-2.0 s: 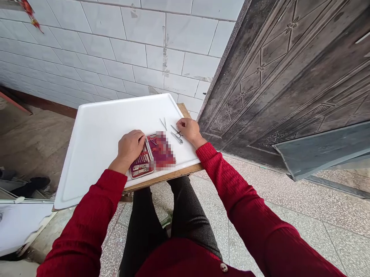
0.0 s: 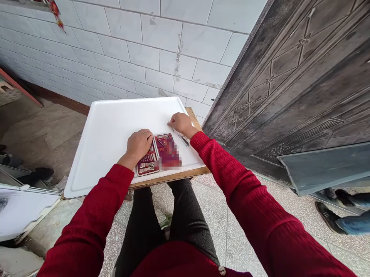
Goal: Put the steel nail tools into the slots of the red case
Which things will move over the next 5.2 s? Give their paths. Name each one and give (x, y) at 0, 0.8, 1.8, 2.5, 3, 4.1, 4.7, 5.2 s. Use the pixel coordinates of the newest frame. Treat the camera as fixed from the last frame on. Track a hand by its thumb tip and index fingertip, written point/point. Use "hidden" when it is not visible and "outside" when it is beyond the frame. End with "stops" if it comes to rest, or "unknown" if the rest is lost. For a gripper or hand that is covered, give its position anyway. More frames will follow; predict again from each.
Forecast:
steel tweezers: (171, 126) (173, 139) hidden hidden hidden hidden hidden hidden
slim steel nail clipper: (184, 140) (184, 140) (184, 140) (182, 141) (180, 140) (165, 152) (160, 150) (161, 150)
right hand: (171, 125)/(172, 126) (167, 136)/(173, 136) (184, 133)/(187, 137) (184, 140)/(186, 143) (183, 141)/(184, 143) (168, 159)/(169, 159) (160, 151)/(162, 151) (163, 158)/(164, 157)

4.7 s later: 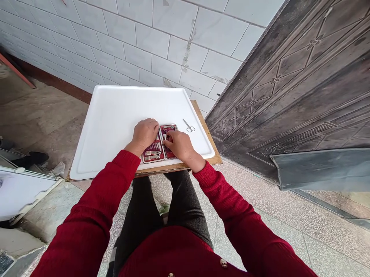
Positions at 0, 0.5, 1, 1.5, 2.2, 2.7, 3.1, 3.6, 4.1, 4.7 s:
small steel scissors: (189, 126) (189, 126) (189, 125) (190, 126) (190, 127) (190, 129) (186, 143) (180, 152) (178, 153) (173, 149)
right hand: (165, 141)/(166, 140) (168, 147)/(168, 147) (193, 127)/(193, 127) (191, 130)/(190, 128) (195, 130)/(193, 129) (195, 132)/(194, 132) (187, 146)/(191, 143) (183, 158)/(187, 154) (179, 155)/(183, 151) (179, 151)/(176, 152)

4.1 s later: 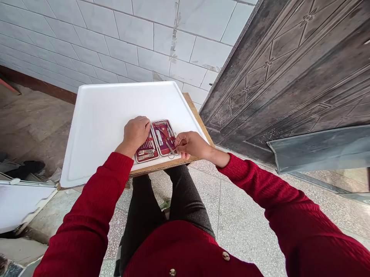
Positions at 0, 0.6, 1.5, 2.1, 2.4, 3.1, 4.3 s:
large steel nail clipper: (146, 155) (146, 155) (146, 155) (145, 157) (144, 157) (154, 155) (150, 153)
left hand: (148, 123)/(150, 128) (148, 123)/(150, 128) (133, 159)/(133, 152) (138, 162)/(137, 152) stops
right hand: (172, 152)/(177, 148) (172, 148)/(169, 149) (174, 155)/(168, 150) (149, 160)/(149, 156) (150, 157)/(150, 157) (162, 155)/(162, 156) (159, 155)/(157, 153)

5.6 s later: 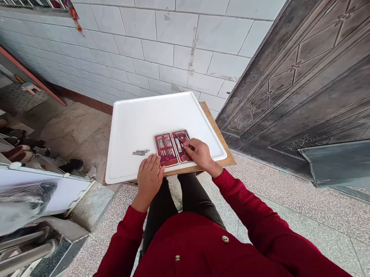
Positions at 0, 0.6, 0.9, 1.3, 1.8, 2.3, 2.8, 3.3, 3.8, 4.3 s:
thin steel nail pick: hidden hidden hidden hidden (164, 143) (155, 137) (150, 141) stops
thin steel nail pick: hidden hidden hidden hidden hidden hidden hidden hidden (163, 145) (158, 137)
left hand: (162, 166)/(161, 157) (173, 171)/(168, 159) (172, 170)/(168, 160) (154, 144)/(156, 143) (162, 153)/(165, 153) (166, 167)/(169, 163) stops
right hand: (185, 147)/(182, 148) (164, 143)/(168, 141) (165, 142)/(166, 139) (164, 143)/(166, 144) (165, 140)/(166, 145) (151, 132)/(153, 136) (157, 136)/(158, 136) (165, 142)/(165, 139) (163, 142)/(164, 146) (155, 132)/(156, 135)

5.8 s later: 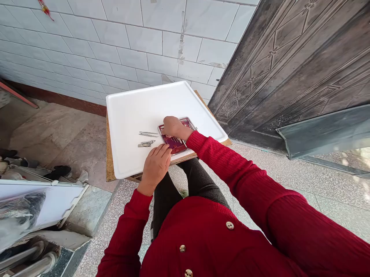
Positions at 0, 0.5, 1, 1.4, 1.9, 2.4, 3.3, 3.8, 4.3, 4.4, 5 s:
left hand: (169, 155)/(174, 150) (169, 155)/(173, 150) (169, 155)/(173, 150) (169, 155)/(173, 150) (170, 155)/(173, 150) (170, 155)/(173, 150) (169, 155)/(173, 150) (169, 155)/(173, 150) (167, 151)/(171, 148) (166, 143)/(170, 142) (166, 132)/(171, 133)
right hand: (167, 134)/(166, 133) (149, 126)/(148, 126) (165, 131)/(165, 131) (168, 135)/(165, 132) (172, 135)/(166, 134) (168, 135)/(164, 132) (155, 121)/(155, 123) (163, 121)/(161, 123) (179, 119)/(177, 121) (181, 112)/(179, 115) (179, 112)/(177, 115)

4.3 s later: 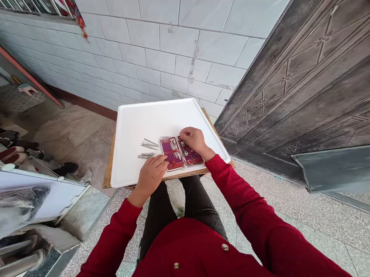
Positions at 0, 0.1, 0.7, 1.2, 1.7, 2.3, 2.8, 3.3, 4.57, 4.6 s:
left hand: (165, 165)/(170, 163) (165, 157)/(169, 157) (168, 145)/(173, 147) (165, 142)/(170, 146) (165, 144)/(171, 146) (141, 134)/(142, 139) (143, 143)/(148, 144) (157, 144)/(162, 144) (162, 142)/(167, 145) (162, 141)/(167, 144)
right hand: (181, 134)/(180, 136) (185, 128)/(183, 130) stops

